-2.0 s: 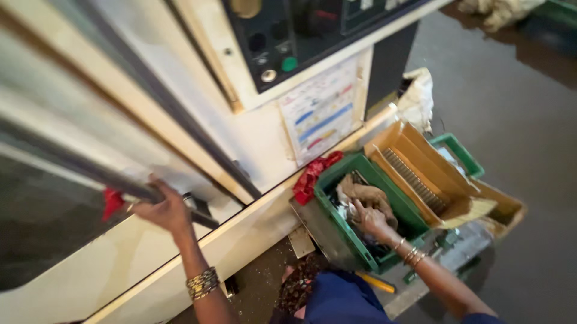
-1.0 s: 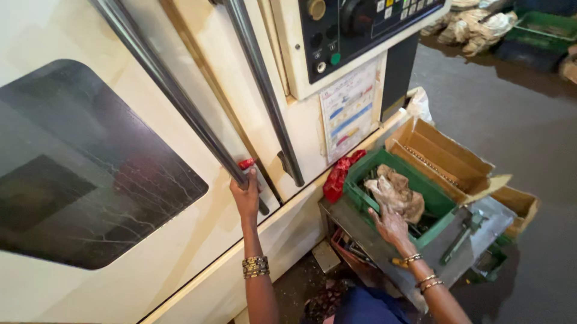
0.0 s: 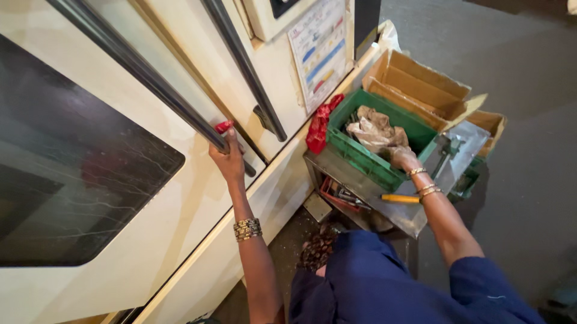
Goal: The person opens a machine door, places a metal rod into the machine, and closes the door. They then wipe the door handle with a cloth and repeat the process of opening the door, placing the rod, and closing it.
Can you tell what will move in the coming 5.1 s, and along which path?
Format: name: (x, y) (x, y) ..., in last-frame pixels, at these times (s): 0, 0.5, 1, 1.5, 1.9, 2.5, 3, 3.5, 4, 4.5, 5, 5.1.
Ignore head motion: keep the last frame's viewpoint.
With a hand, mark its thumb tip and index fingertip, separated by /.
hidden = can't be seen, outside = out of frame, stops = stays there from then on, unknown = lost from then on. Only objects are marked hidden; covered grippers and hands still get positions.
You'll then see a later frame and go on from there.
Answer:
cream sliding machine door with window: (99, 162) (130, 162) (134, 157) (127, 157) (124, 157) (127, 156) (127, 156) (133, 154) (128, 158) (125, 156) (117, 154) (114, 156)
stained beige cloth rag: (375, 131) (359, 127) (397, 139) (368, 110) (386, 136) (382, 133) (379, 133) (363, 110) (368, 125) (369, 106) (367, 116) (367, 118)
right hand: (384, 159)/(382, 149) (360, 141)/(352, 132) (388, 144)/(390, 143) (370, 119)/(374, 109) (374, 144)/(375, 132) (390, 152)/(388, 129) (382, 159)/(369, 139) (370, 122)/(364, 110) (366, 148)/(352, 139) (372, 123)/(371, 106) (349, 131)/(354, 120) (349, 130)/(353, 120)

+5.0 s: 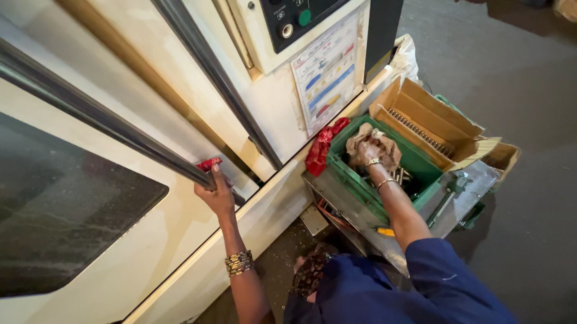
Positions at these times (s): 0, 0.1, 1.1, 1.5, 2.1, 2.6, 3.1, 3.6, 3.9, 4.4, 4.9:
stained beige cloth rag: (372, 145) (372, 146) (384, 170) (385, 171) (398, 184) (371, 163) (373, 149) (386, 171) (387, 145) (384, 162) (385, 176)
right hand: (353, 157)/(359, 146) (352, 157)/(358, 146) (382, 174)/(392, 170) (368, 157)/(377, 156) (375, 197)/(374, 180) (360, 170)/(358, 158) (365, 155)/(354, 142) (386, 172)/(384, 168) (388, 132)/(390, 124) (365, 179)/(370, 175) (366, 161)/(364, 155)

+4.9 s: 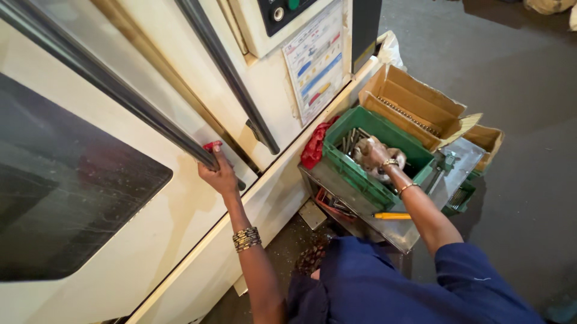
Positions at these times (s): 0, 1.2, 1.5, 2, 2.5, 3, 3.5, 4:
cream sliding machine door with window: (99, 167) (121, 171) (97, 164) (107, 159) (82, 170) (34, 204) outside outside
short metal rod: hidden hidden hidden (390, 126) (383, 129) (324, 148) (151, 204) (121, 228)
left hand: (216, 145)/(219, 145) (215, 147)/(219, 148) (217, 145)/(219, 145) (220, 143)/(222, 144) (211, 143)/(215, 144) (182, 172)/(177, 170) (178, 215)/(122, 183) (135, 215)/(97, 206)
right hand: (359, 146)/(356, 141) (401, 156)/(402, 158) (391, 170)/(399, 165) (393, 131)/(401, 120) (401, 122)/(393, 114) (332, 141)/(330, 128) (153, 211)/(145, 194) (126, 207)/(120, 200)

